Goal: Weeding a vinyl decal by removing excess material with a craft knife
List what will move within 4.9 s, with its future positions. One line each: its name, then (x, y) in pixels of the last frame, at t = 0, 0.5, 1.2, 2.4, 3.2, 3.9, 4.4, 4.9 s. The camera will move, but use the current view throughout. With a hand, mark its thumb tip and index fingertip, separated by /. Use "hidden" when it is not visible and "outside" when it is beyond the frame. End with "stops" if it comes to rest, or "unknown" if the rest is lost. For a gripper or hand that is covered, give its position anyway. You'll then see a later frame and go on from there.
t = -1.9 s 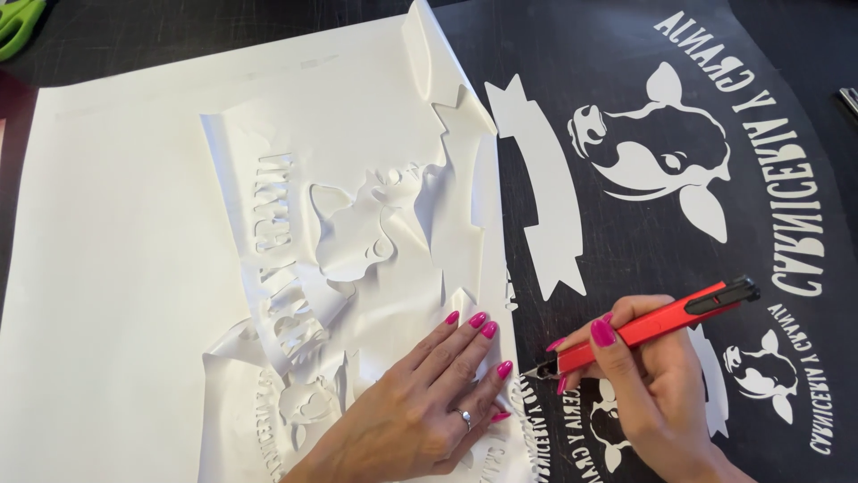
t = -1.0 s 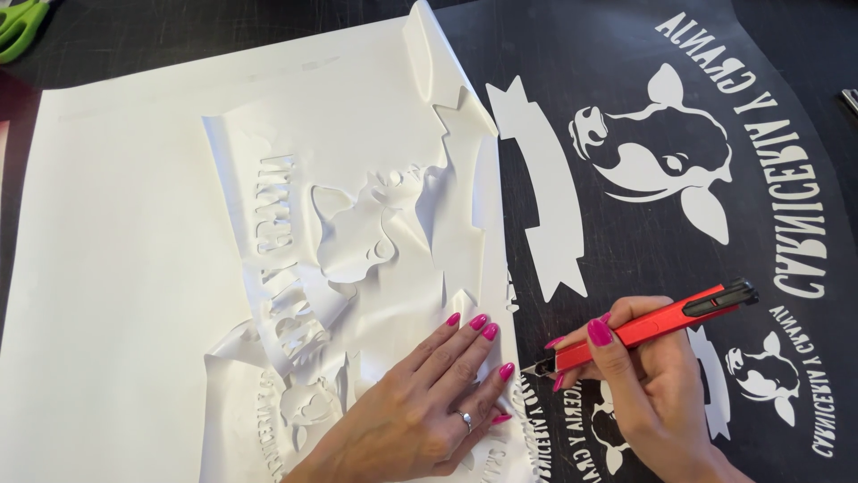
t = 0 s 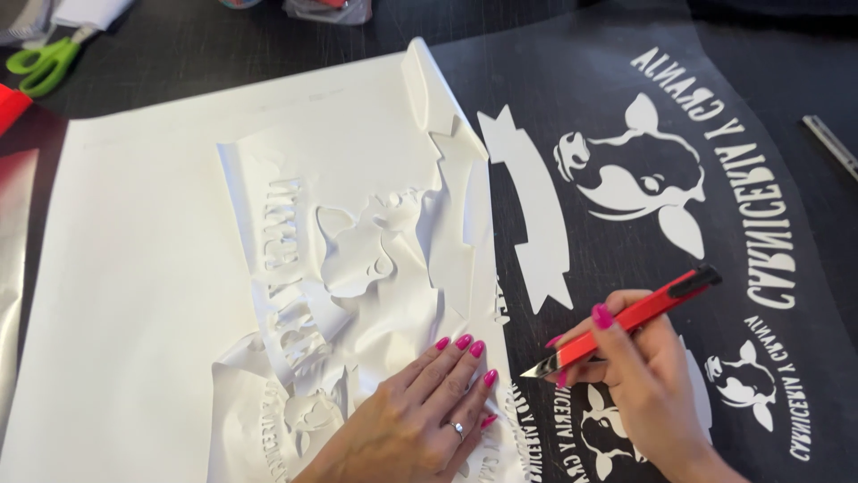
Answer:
red craft knife: (623, 322) outside (602, 187) (590, 208) (590, 203) stops
white vinyl decal sheet with clear backing: (416, 284) (415, 283) (427, 237) (426, 244) (427, 236) stops
left hand: (494, 421)/(492, 377) (486, 350)/(484, 314) (497, 218)/(459, 236) (509, 264)/(487, 290) (493, 261)/(476, 289) (493, 263)/(473, 283) stops
right hand: (596, 316)/(596, 325) outside (570, 198)/(578, 189) (554, 225)/(562, 221) (554, 218)/(562, 214) (558, 221)/(565, 211) (557, 221)/(566, 216) (565, 216)/(569, 210)

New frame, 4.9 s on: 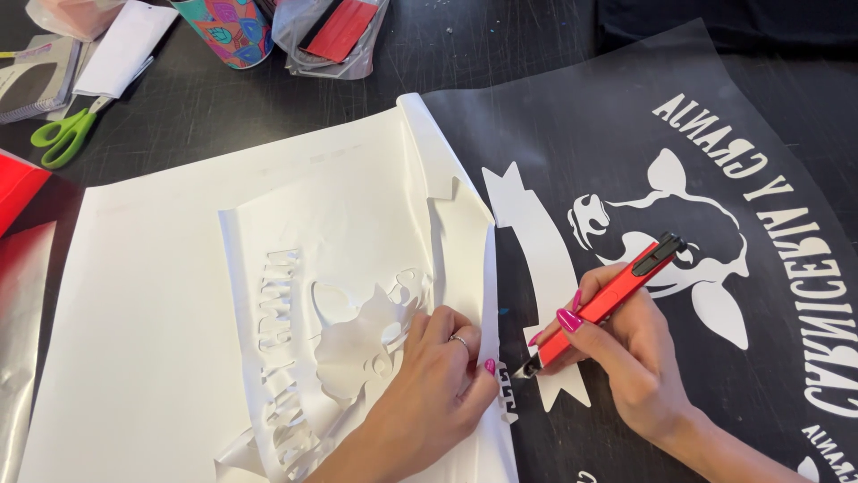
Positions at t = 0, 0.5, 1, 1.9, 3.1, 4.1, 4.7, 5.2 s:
red craft knife: (603, 302) (601, 301) (610, 297) (606, 298) (813, 202) (597, 266) stops
white vinyl decal sheet with clear backing: (418, 331) (416, 332) (419, 331) (418, 331) (407, 346) (416, 333) stops
left hand: (489, 367)/(466, 389) (483, 367)/(458, 386) (487, 366)/(474, 370) (483, 366)/(467, 373) (499, 384)/(477, 339) (479, 316)/(461, 333) stops
right hand: (568, 319)/(574, 308) (565, 312)/(575, 311) (564, 312)/(578, 307) (563, 314)/(574, 309) (815, 189)/(771, 200) (558, 276)/(561, 273) stops

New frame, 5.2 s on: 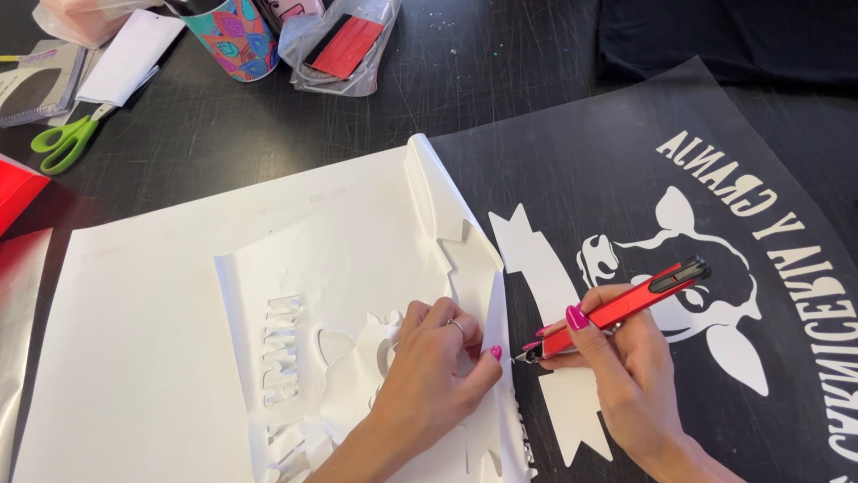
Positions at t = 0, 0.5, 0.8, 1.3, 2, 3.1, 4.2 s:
left hand: (492, 354)/(472, 371) (485, 356)/(463, 370) (486, 352)/(461, 371) (482, 360)/(460, 371) (493, 374)/(519, 367) (552, 379)/(487, 403) (504, 370)/(475, 396)
right hand: (577, 319)/(577, 314) (576, 319)/(579, 313) (579, 318)/(581, 313) (578, 318)/(581, 315) (580, 318)/(585, 312) (584, 322)/(582, 317) (577, 337)/(581, 336)

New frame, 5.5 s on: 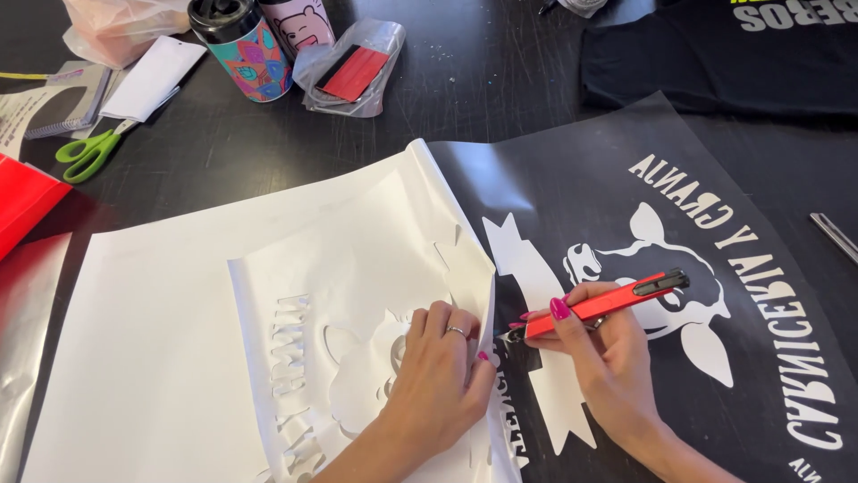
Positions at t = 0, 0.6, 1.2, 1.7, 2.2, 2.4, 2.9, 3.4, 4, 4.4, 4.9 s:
red craft knife: (598, 305) (590, 307) (595, 309) (603, 320) (675, 282) (773, 258) (585, 271) (599, 274) (594, 279) (580, 283) (577, 282)
left hand: (482, 359)/(475, 353) (482, 359)/(477, 351) (465, 357)/(465, 356) (539, 270)/(494, 298) (479, 297)/(468, 316) (478, 299)/(469, 321) (477, 293)/(466, 315) (468, 294)/(457, 318) (467, 298)/(446, 320) stops
right hand: (555, 309)/(563, 305) (548, 315)/(555, 311) (550, 318)/(556, 312) (550, 329)/(556, 323) (635, 278)/(642, 273) (760, 249)/(760, 251) (547, 266)/(553, 273) (562, 267)/(557, 280) (556, 272)/(560, 277) (539, 282)/(548, 282) (533, 282)/(543, 285)

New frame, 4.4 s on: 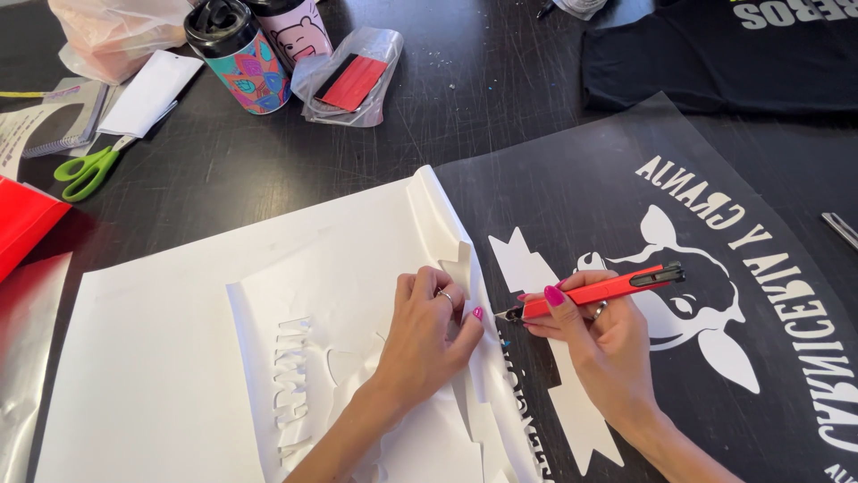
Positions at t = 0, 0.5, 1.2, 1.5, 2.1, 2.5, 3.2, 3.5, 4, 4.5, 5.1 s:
red craft knife: (593, 293) (589, 291) (596, 291) (592, 294) (668, 250) (681, 252) (571, 259) (571, 257) (571, 259) (575, 260) (588, 245)
white vinyl decal sheet with clear backing: (424, 377) (422, 379) (421, 378) (419, 376) (416, 373) (413, 373) (410, 362) stops
left hand: (475, 311)/(454, 335) (475, 312)/(456, 333) (465, 313)/(450, 336) (461, 317)/(450, 336) (468, 315)/(463, 313) (470, 297)/(462, 309) (469, 292)/(458, 303) (472, 293)/(459, 305) (462, 295)/(452, 303) (444, 289)/(443, 301) (460, 273)/(456, 286)
right hand: (550, 292)/(559, 292) (544, 293)/(553, 295) (555, 290)/(563, 289) (548, 296)/(557, 295) (656, 245)/(642, 244) (642, 250)/(624, 264) (530, 254)/(545, 260) (529, 255)/(544, 259) (531, 257)/(544, 258) (535, 255)/(549, 261) (545, 239)/(555, 240)

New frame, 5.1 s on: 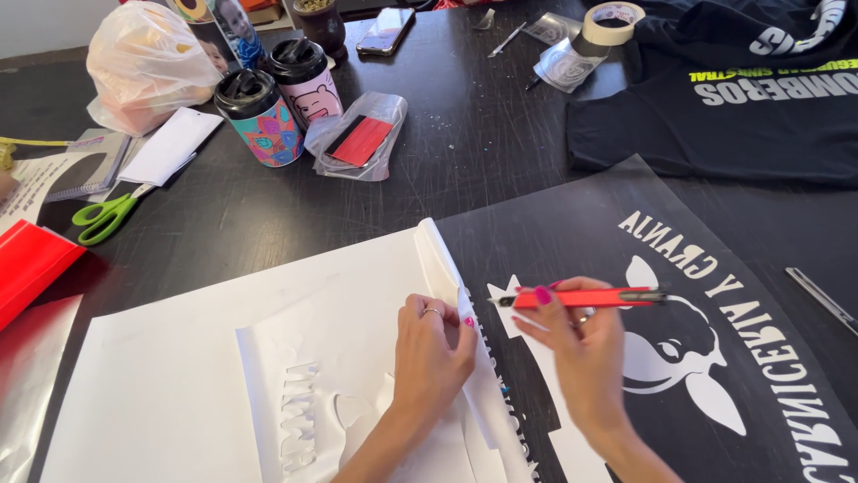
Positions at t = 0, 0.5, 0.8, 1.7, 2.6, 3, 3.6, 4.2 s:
red craft knife: (582, 298) (560, 310) (559, 309) (558, 312) (563, 313) (559, 311) (559, 313) (596, 276)
white vinyl decal sheet with clear backing: (420, 405) (419, 403) (419, 402) (419, 403) (419, 402) (418, 403) (418, 406) (419, 424)
left hand: (466, 321)/(462, 333) (467, 322)/(456, 331) (466, 322)/(456, 332) (466, 320)/(460, 333) (466, 317)/(461, 333) (468, 318)/(460, 331) (448, 328)/(440, 341) (447, 338)/(440, 353)
right hand: (544, 292)/(552, 293) (520, 306)/(533, 307) (519, 308)/(532, 308) (515, 308)/(530, 308) (525, 308)/(537, 309) (519, 305)/(534, 306) (523, 309)/(535, 310) (610, 278)/(611, 273)

